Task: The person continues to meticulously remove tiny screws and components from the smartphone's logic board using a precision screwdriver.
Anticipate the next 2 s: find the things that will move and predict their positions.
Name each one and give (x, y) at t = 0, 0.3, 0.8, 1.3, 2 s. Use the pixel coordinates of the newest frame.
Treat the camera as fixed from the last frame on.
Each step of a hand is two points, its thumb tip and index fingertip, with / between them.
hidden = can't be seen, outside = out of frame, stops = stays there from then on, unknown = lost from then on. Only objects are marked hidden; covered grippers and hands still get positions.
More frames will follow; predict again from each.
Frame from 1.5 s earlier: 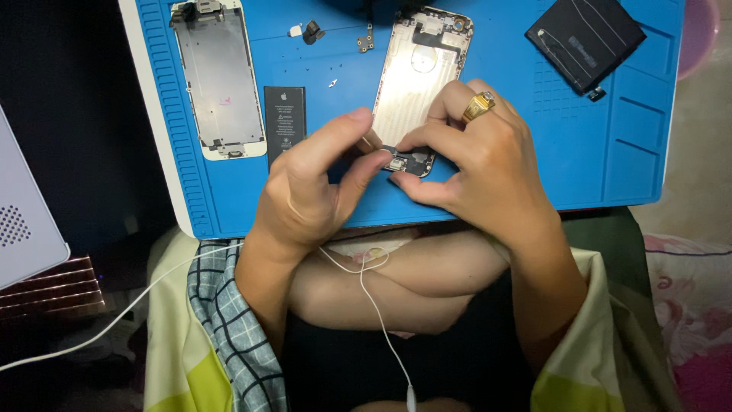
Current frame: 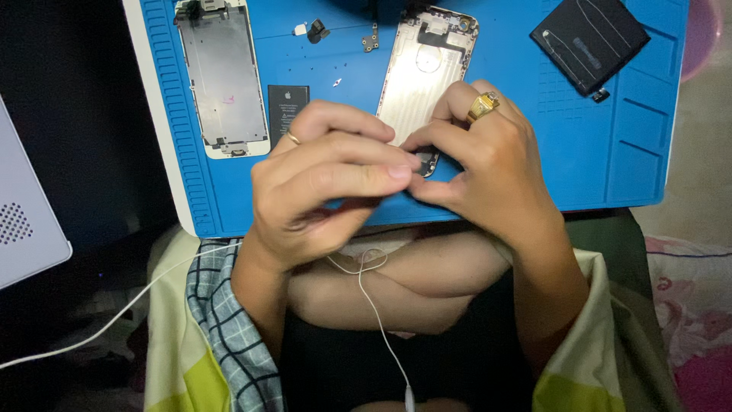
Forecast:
left hand: (392, 181)/(404, 176) (384, 168)/(402, 173) (392, 184)/(403, 170) (387, 200)/(427, 186) (241, 68)/(142, 8)

